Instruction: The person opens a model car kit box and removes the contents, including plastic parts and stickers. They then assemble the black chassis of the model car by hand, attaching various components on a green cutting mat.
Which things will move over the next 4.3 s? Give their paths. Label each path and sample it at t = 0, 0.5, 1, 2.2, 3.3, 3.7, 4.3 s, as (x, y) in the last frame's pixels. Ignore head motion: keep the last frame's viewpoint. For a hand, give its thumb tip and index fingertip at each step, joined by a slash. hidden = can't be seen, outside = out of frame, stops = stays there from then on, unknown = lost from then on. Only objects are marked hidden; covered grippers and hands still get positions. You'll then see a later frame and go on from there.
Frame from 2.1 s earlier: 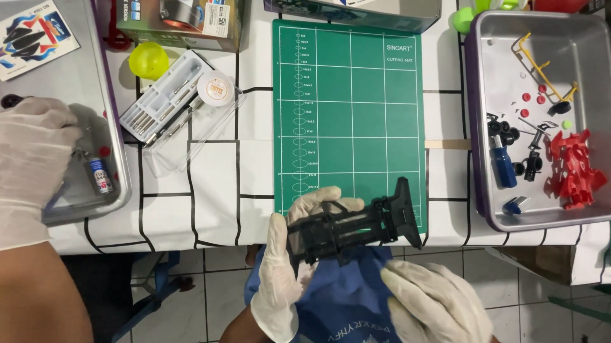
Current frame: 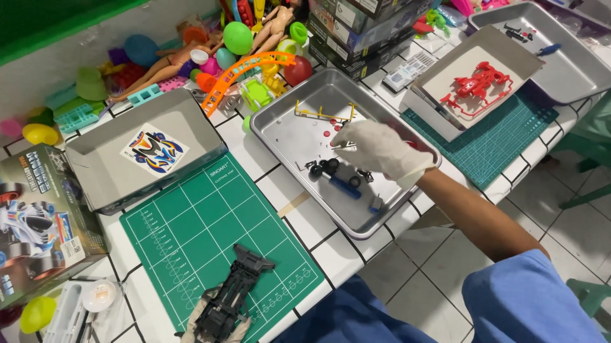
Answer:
black model car chassis: hidden hidden (234, 295) (247, 294) (256, 286) stops
small metal part: hidden hidden hidden (264, 295) (252, 303) hidden hidden
right hand: (337, 153)/(332, 144) (327, 161)/(321, 155) (302, 165)/(298, 159) (279, 296)/(276, 284) (259, 299)/(260, 308) (253, 310)/(235, 304) (266, 311)/(244, 309)

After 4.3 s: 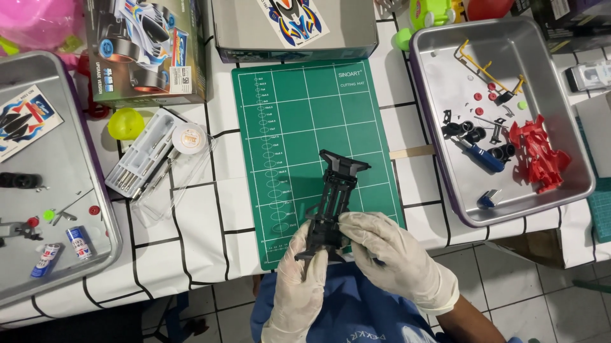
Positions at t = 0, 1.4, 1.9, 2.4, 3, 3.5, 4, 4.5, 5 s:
small metal part: hidden hidden hidden (352, 256) (354, 218) (371, 230) (355, 229) hidden hidden
right hand: (353, 239)/(343, 228) (356, 232)/(344, 225) (348, 254)/(336, 233) (356, 257)/(367, 255) (363, 220)/(367, 213) (378, 230)/(378, 217) (365, 228)/(374, 212) (336, 218)/(336, 213) (338, 214)/(334, 207)

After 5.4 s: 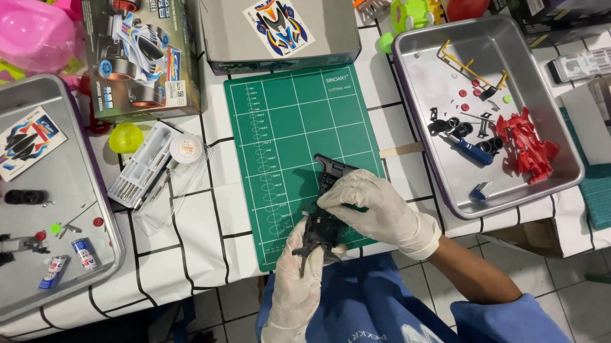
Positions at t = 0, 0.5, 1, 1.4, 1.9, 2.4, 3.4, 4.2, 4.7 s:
right hand: (324, 210)/(324, 207) (327, 216)/(322, 213) (335, 215)/(324, 216) (356, 198)/(343, 200) (354, 232)/(349, 223) (354, 241)/(350, 236) (358, 218)/(360, 218) (380, 199)/(359, 183) (348, 213)/(350, 206)

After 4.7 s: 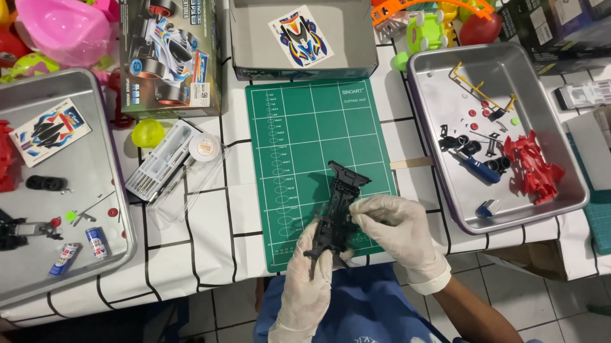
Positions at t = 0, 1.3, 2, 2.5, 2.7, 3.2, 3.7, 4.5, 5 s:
left hand: (326, 251)/(317, 220) (325, 252)/(316, 221) (325, 254)/(316, 221) (325, 254)/(316, 224) (324, 255)/(318, 225) (314, 247)/(309, 217) (329, 246)/(304, 203) (316, 254)/(283, 198) unknown
right hand: (356, 220)/(358, 213) (349, 229)/(346, 221) (343, 229)/(344, 227) (345, 238)/(334, 231) (370, 219)/(353, 214) (385, 214)/(389, 196) (379, 213)/(385, 200) (523, 162)/(520, 146) (517, 156)/(518, 140)

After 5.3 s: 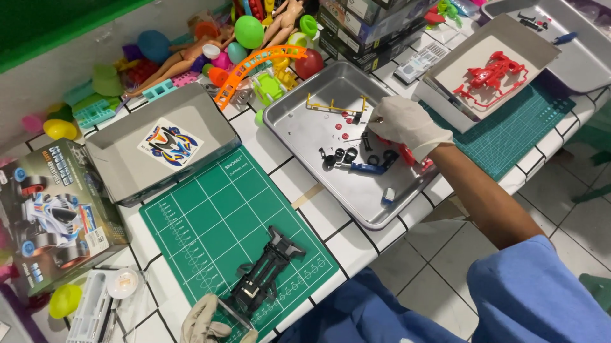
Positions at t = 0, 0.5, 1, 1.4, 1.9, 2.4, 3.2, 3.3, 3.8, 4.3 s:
black model car chassis: (263, 275) (263, 275) (263, 275) (263, 275) (276, 251) (273, 256) (260, 278) stops
tiny metal pin: (370, 122) (361, 118) (347, 157) (334, 193) (316, 246) hidden hidden hidden hidden hidden
right hand: (373, 126)/(372, 123) (367, 123)/(364, 124) (287, 225)/(282, 221) (283, 243)/(278, 246) (320, 243)/(313, 241) (309, 234)/(303, 232) (274, 249)/(273, 251) (275, 249)/(272, 251) (273, 250)/(271, 249) (272, 248)/(265, 246)

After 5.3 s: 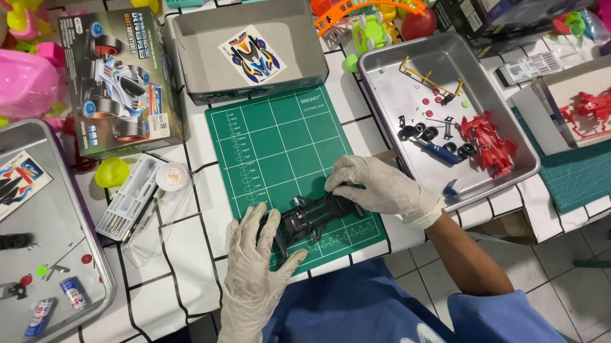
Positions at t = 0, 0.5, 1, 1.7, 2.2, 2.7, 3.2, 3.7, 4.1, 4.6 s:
tiny metal pin: hidden hidden (331, 208) (353, 222) hidden hidden hidden hidden hidden hidden
left hand: (307, 252)/(276, 211) (338, 224)/(336, 210) (329, 216)/(331, 229) (356, 240)/(356, 233) (323, 255)/(270, 212) (343, 262)/(296, 228) (335, 254)/(299, 231) (326, 228)/(302, 185) (337, 228)/(297, 192) (334, 233)/(309, 185)
right hand: (335, 192)/(330, 190) (340, 212)/(340, 210) (336, 207)/(329, 201) (356, 221)/(357, 215) (364, 211)/(367, 195) (328, 186)/(331, 188) (320, 186)/(322, 188) (333, 188)/(317, 190) (332, 187)/(326, 187) (323, 190)/(325, 190)

